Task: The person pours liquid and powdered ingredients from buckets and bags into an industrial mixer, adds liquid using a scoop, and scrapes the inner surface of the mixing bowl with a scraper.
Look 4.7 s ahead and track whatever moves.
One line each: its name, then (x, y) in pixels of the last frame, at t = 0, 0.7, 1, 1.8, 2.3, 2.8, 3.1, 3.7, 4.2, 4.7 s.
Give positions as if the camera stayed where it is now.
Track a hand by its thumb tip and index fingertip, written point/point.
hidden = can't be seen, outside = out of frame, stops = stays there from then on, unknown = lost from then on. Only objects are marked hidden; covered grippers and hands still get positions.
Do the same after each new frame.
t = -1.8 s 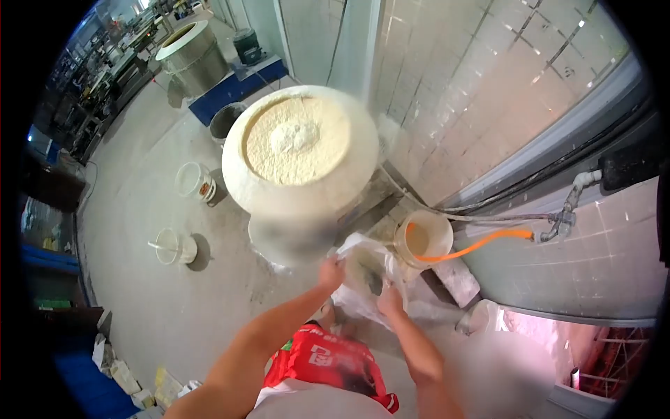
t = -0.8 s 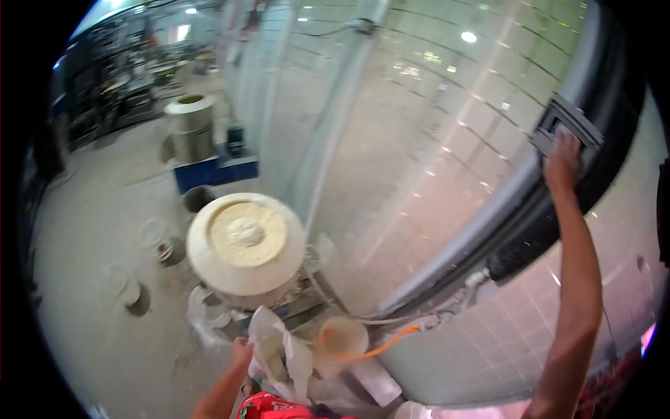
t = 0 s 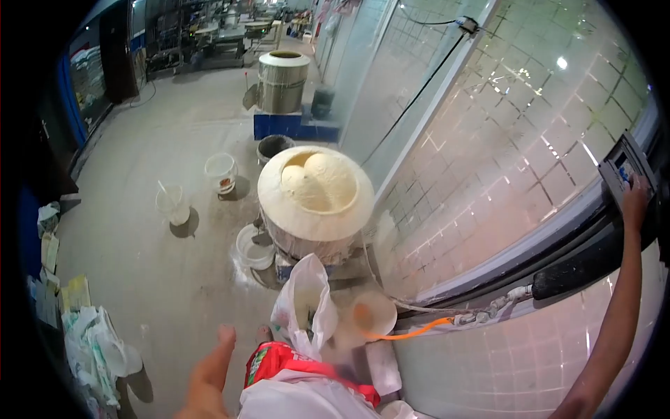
green plastic scoop: hidden hidden hidden hidden (327, 175) (327, 175) (327, 174) (325, 176) (322, 179) (320, 162)
left hand: (232, 327)/(232, 328) (241, 320)/(239, 322) (238, 317)/(237, 318) (166, 258)/(165, 258) (158, 208)/(157, 210) (203, 150)/(203, 152) (222, 144)/(222, 145) (230, 140)/(229, 142) (228, 140)/(227, 142) (233, 135)/(233, 137)
right hand: (631, 182)/(634, 173) (629, 175)/(632, 175) (628, 175)/(631, 173) (240, 230)/(244, 222) (237, 178)/(242, 179) (290, 166)/(298, 170) (308, 173)/(313, 178) (309, 175)/(314, 181) (311, 177)/(310, 180) (306, 162)/(305, 163)

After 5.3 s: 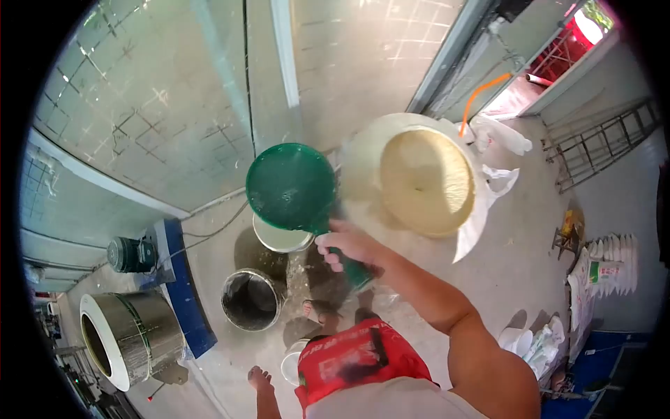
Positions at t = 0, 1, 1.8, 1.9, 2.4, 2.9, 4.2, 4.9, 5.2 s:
green plastic scoop: (293, 191) (493, 183) (498, 180) (497, 178) (496, 177) (492, 173) (476, 166) (459, 162) (452, 161)
left hand: (257, 367)/(257, 367) (284, 377)/(286, 377) (287, 376)/(288, 375) (288, 377)/(289, 376) (289, 375)/(289, 375) (290, 376)/(289, 374) (292, 380)/(292, 379) stops
right hand: (322, 242)/(321, 239) (503, 221)/(502, 222) (506, 220)/(506, 217) (506, 218)/(506, 217) (506, 215)/(506, 215) (503, 213)/(502, 211) (490, 209)/(489, 201) (478, 207)/(475, 198) (474, 208)/(469, 190)

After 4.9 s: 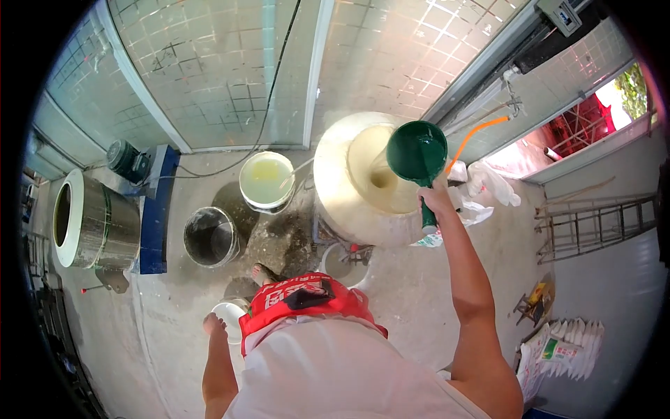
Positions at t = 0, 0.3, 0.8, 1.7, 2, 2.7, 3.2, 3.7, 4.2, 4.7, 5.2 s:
green plastic scoop: (417, 154) (412, 153) (410, 155) (406, 156) (406, 158) (447, 137) (266, 156) (266, 176) (270, 174) (269, 171) (271, 123)
left hand: (213, 314)/(214, 314) (212, 315)/(213, 314) (213, 314)/(214, 313) (216, 312)/(217, 312) (216, 311)/(217, 311) (212, 307)/(213, 307) (198, 303)/(199, 305) (183, 282)/(184, 284) (194, 296)/(194, 295) (197, 294)/(197, 294) (187, 260)/(187, 261)
right hand: (421, 192)/(422, 185) (417, 192)/(419, 180) (418, 194)/(420, 190) (417, 204)/(426, 183) (420, 211)/(430, 186) (426, 181)/(430, 178) (266, 194)/(271, 190) (258, 196)/(268, 194) (267, 195)/(276, 186) (262, 188)/(266, 187) (265, 159)/(265, 157)

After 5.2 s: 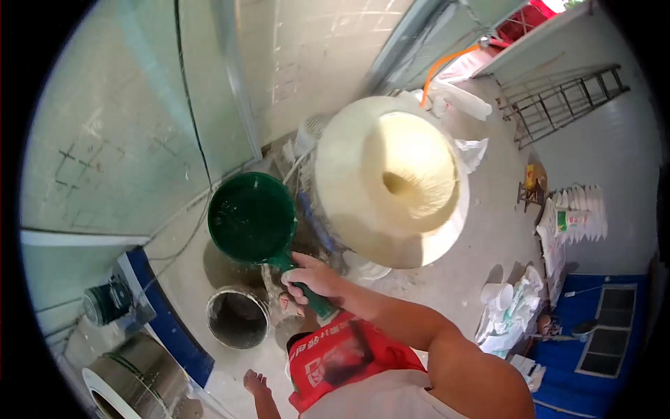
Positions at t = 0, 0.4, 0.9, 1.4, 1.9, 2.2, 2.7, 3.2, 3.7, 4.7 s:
green plastic scoop: (253, 220) (396, 161) (457, 156) (461, 153) (412, 155) (281, 229) (269, 216) (278, 217) (245, 217) (245, 217)
yellow plastic scraper: (242, 218) (242, 218) (242, 218) (242, 218) (242, 218) (242, 218) (242, 218) (240, 216) (214, 242) (372, 155)
left hand: (250, 371)/(249, 370) (241, 359)/(241, 359) (263, 372)/(264, 371) (266, 370)/(266, 370) (270, 378)/(269, 376) (274, 384)/(274, 381) (232, 250)/(232, 250) (236, 225)/(237, 227) (209, 258)/(208, 253) (258, 351)/(253, 347)
right hand: (288, 277)/(283, 270) (441, 246)/(434, 231) (481, 221)/(478, 201) (482, 221)/(481, 201) (457, 266)/(445, 253) (316, 300)/(313, 297) (271, 257)/(274, 240) (277, 255)/(280, 237) (227, 247)/(220, 229) (369, 147)/(369, 149)

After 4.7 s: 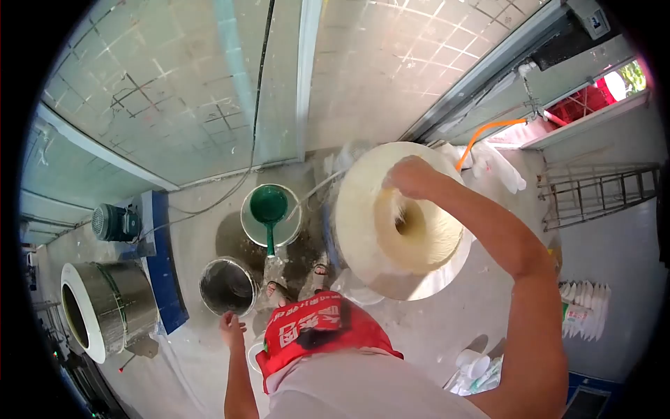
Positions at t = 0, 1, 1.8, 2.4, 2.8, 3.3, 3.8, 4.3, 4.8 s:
yellow plastic scraper: (389, 191) (384, 169) (426, 138) (422, 131) (447, 165) (475, 209) (479, 253) (455, 266) (433, 284)
left hand: (235, 316)/(232, 312) (230, 344)/(226, 340) (227, 330)/(224, 326) (222, 313)/(217, 308) (221, 317)/(217, 313) (226, 302)/(223, 298) (224, 307)/(222, 302) (212, 305)/(212, 300) (203, 303)/(205, 300)
right hand: (389, 184)/(389, 185) (405, 167)/(402, 168) (435, 144)/(433, 143) (430, 144)/(428, 142) (457, 165)/(458, 165) (476, 202)/(476, 201) (478, 241)/(480, 240) (462, 262)/(465, 261) (455, 267)/(460, 267)

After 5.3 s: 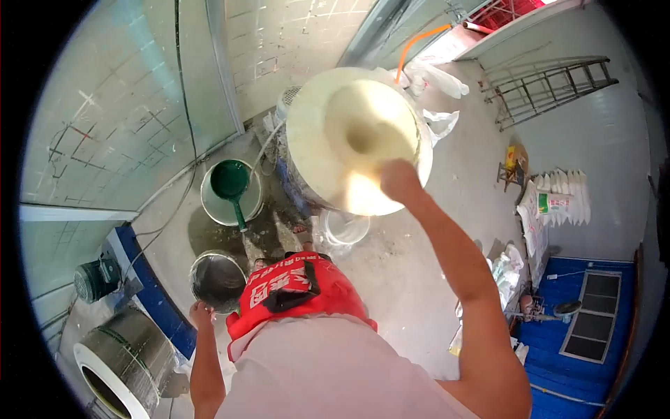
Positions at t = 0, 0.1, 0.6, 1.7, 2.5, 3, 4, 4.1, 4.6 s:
yellow plastic scraper: (366, 183) (363, 166) (382, 102) (432, 129) (445, 177) (440, 194) (429, 179) (428, 178) (426, 164)
left hand: (202, 302)/(201, 299) (201, 303)/(201, 299) (211, 317)/(211, 315) (226, 291)/(223, 287) (334, 274)/(328, 267) (436, 207)/(433, 206) (421, 186)/(421, 187) (422, 185)/(421, 186) (421, 171)/(419, 171)
right hand: (382, 177)/(381, 180) (366, 173)/(368, 175) (384, 93)/(384, 93) (433, 122)/(432, 123) (452, 174)/(453, 170) (448, 192)/(446, 186) (436, 167)/(432, 164) (435, 166)/(430, 163) (433, 149)/(428, 149)

